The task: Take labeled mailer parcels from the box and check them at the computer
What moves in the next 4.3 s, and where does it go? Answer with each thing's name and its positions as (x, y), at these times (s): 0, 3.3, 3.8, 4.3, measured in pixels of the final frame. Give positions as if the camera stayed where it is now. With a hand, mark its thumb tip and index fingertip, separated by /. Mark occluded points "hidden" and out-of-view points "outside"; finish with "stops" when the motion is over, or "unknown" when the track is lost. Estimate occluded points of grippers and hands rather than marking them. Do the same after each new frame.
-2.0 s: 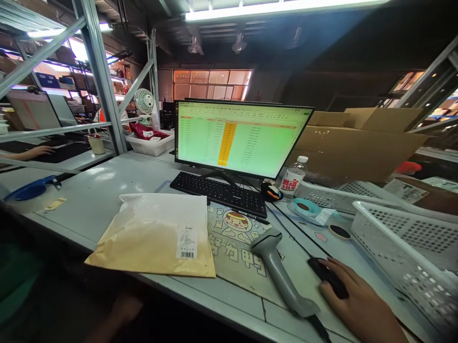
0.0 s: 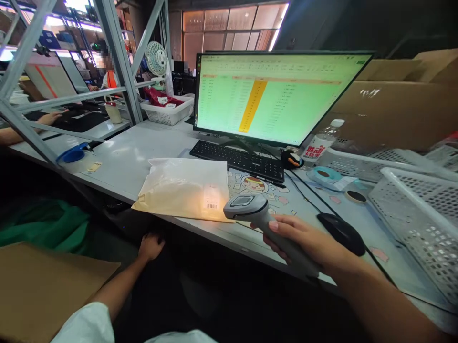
black computer mouse: (343, 233) (334, 225) stops
right hand: (264, 222)/(260, 232) (330, 223)/(330, 217) stops

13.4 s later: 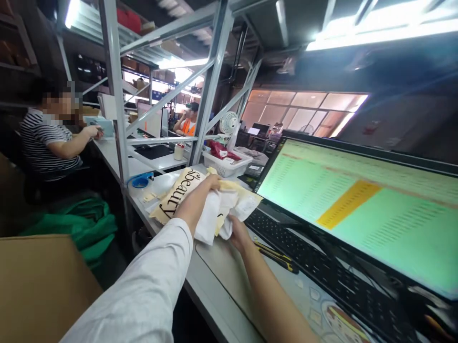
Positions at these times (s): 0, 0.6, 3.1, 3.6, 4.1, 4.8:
white and yellow mailer parcel: (195, 201) (173, 198) hidden hidden hidden hidden
left hand: (230, 181)/(228, 176) (141, 197)/(140, 187) outside outside outside outside
right hand: (225, 212)/(225, 209) (202, 219)/(200, 231) unknown

